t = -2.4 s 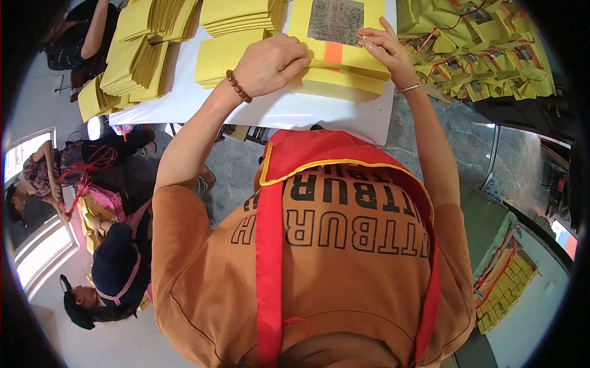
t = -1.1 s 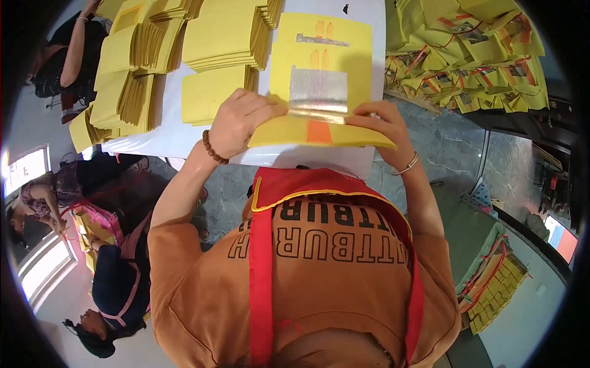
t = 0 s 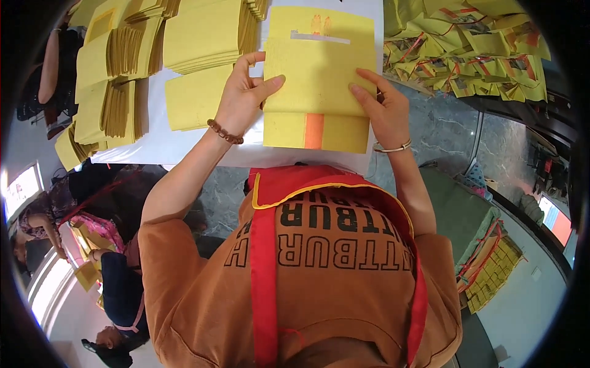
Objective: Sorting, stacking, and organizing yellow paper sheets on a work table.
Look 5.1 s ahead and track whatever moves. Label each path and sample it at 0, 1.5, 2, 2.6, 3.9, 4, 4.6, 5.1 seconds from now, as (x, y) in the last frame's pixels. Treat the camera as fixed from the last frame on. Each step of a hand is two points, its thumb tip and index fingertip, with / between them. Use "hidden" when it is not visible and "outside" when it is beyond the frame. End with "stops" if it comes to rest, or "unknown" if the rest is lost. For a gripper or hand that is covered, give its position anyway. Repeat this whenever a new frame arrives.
bunch of yellow foil-printed paper sheets: (315, 78) (313, 76) (317, 81) (320, 71) (313, 74) (309, 74) (210, 92) (214, 94)
left hand: (282, 79)/(267, 61) (307, 107)/(300, 57) (312, 107)/(336, 91) (323, 104)/(325, 95) (322, 92)/(317, 91) (315, 88)/(313, 85) (202, 111)/(211, 95) (217, 120)/(214, 95)
right hand: (355, 90)/(360, 74) (306, 101)/(307, 53) (317, 92)/(308, 51) (347, 97)/(349, 56) (378, 68)/(369, 36) (390, 62)/(387, 28) (353, 101)/(351, 75) (354, 101)/(352, 76)

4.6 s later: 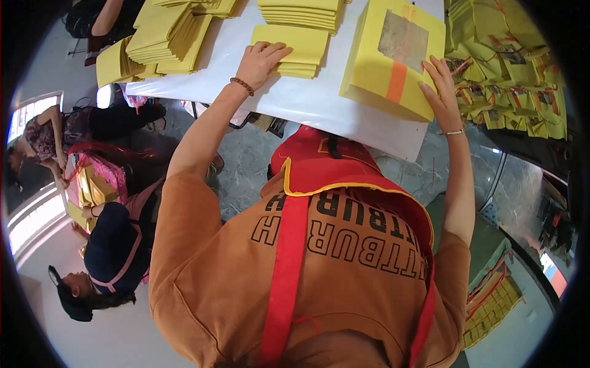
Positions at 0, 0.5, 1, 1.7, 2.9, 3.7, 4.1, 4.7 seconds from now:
bunch of yellow foil-printed paper sheets: (402, 46) (402, 46) (402, 46) (401, 55) (404, 50) (404, 47) (402, 47) (402, 76)
left hand: (274, 60)/(290, 47) (285, 74)/(291, 50) (282, 72)/(286, 47) (366, 85)/(375, 76) (376, 69)/(367, 69) (375, 60)/(368, 63) (351, 55)/(379, 41) (362, 82)/(370, 70)
right hand: (422, 84)/(424, 62) (424, 84)/(425, 63) (418, 81)/(418, 62) (419, 82)/(410, 66) (439, 82)/(411, 68) (414, 98)/(413, 76) (418, 91)/(415, 75) (427, 114)/(425, 100)

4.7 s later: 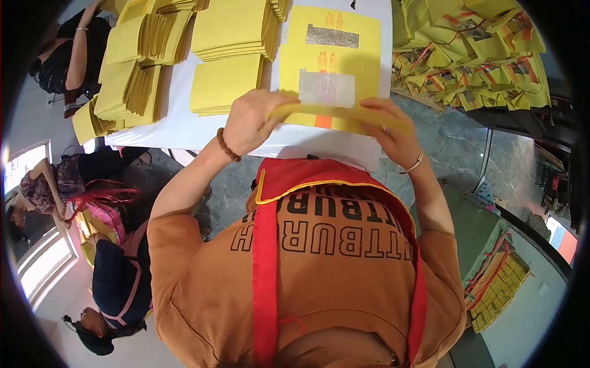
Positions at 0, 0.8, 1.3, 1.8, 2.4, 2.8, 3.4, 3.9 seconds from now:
bunch of yellow foil-printed paper sheets: (328, 98) (330, 82) (330, 81) (331, 85) (336, 76) (337, 75) (335, 76) (328, 71)
left hand: (288, 115)/(295, 100) (297, 77)/(293, 74) (290, 76)/(285, 67) (329, 102)/(339, 68) (341, 115)/(349, 86) (336, 104)/(342, 75) (329, 107)/(333, 71) (329, 106)/(334, 70)
right hand: (367, 128)/(362, 114) (363, 92)/(367, 73) (363, 90)/(367, 72) (362, 93)/(367, 75) (338, 97)/(349, 65) (333, 102)/(348, 70) (331, 101)/(344, 67) (330, 98)/(342, 61)

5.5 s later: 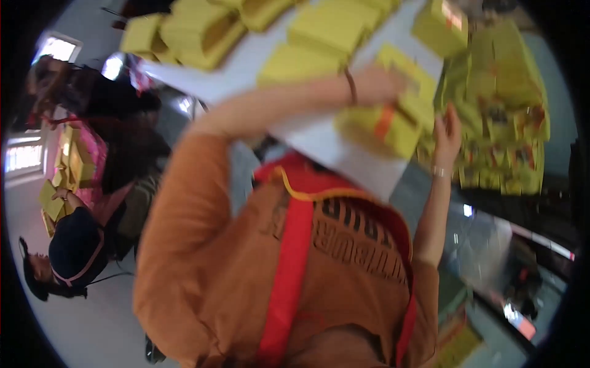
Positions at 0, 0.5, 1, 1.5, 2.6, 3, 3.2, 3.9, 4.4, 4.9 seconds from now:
bunch of yellow foil-printed paper sheets: (398, 92) (303, 77) (303, 75) (304, 74) (299, 69) stops
left hand: (383, 95)/(390, 93) (293, 85)/(311, 77) (296, 94)/(305, 79) (294, 91)/(302, 76) (356, 119)/(362, 113) (365, 110)/(361, 105) (366, 110)/(361, 104) (364, 108)/(358, 106) stops
right hand: (434, 117)/(445, 103) (408, 136)/(415, 121) (408, 136)/(412, 123) (404, 131)/(412, 117) (396, 130)/(400, 118) (416, 128)/(401, 119) (421, 128)/(401, 120) (422, 129)/(406, 114) (424, 131)/(411, 111) (418, 134)/(399, 123)

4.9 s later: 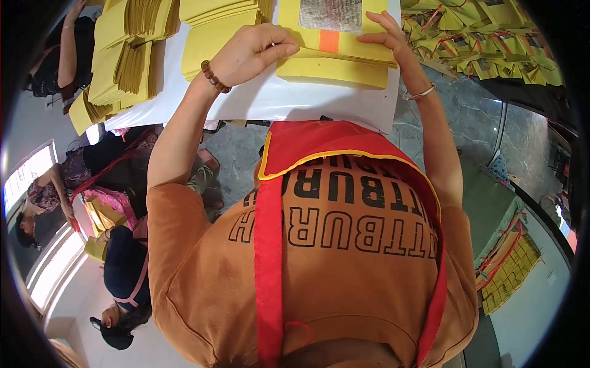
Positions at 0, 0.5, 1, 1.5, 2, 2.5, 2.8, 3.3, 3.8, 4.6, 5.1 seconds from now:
bunch of yellow foil-printed paper sheets: (331, 17) (331, 11) (330, 7) (333, 18) (335, 18) (337, 16) (337, 18) (338, 19) (330, 15) (336, 18) (312, 6)
left hand: (293, 49)/(286, 50) (295, 52)/(289, 51) (292, 45)/(289, 48) (282, 35)/(302, 17) (291, 38)/(290, 34) (297, 19)/(286, 18) (297, 18)/(286, 10) (347, 51)/(354, 11) (339, 43)/outside (329, 48)/(336, 23) (285, 26)/(300, 5)
right hand: (389, 44)/(362, 38) (398, 63)/(361, 38) (374, 64)/(361, 39) (374, 53)/(365, 36) (375, 51)/(374, 34) (372, 38)/(376, 18) (372, 37)/(375, 19) (372, 38)/(378, 17) (332, 44)/(338, 4) (372, 11)/outside (434, 57)/(429, 49)

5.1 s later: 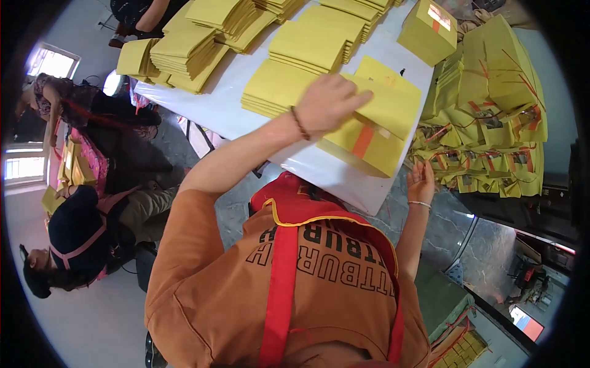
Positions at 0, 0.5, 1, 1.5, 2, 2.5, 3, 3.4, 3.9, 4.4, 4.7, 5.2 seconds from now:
bunch of yellow foil-printed paper sheets: (373, 103) (288, 91) (285, 94) (289, 92) (283, 84) stops
left hand: (345, 106)/(364, 97) (268, 95)/(282, 88) (271, 119)/(280, 96) (281, 111)/(280, 93) (328, 129)/(336, 108) (338, 152)/(349, 139) (347, 138)/(345, 134) (347, 133)/(344, 129) (344, 133)/(340, 130) (343, 128)/(338, 128) (343, 128)/(338, 128) (331, 106)/(354, 104)
right hand: (429, 165)/(427, 158) (433, 155)/(434, 148) (429, 152)/(430, 145) (425, 148)/(425, 141) (391, 140)/(397, 125) (380, 143)/(384, 133) (386, 141)/(380, 136) (400, 134)/(381, 134) (404, 136)/(382, 135) (399, 140)/(385, 133) (382, 153)/(383, 135) (381, 152)/(379, 141)

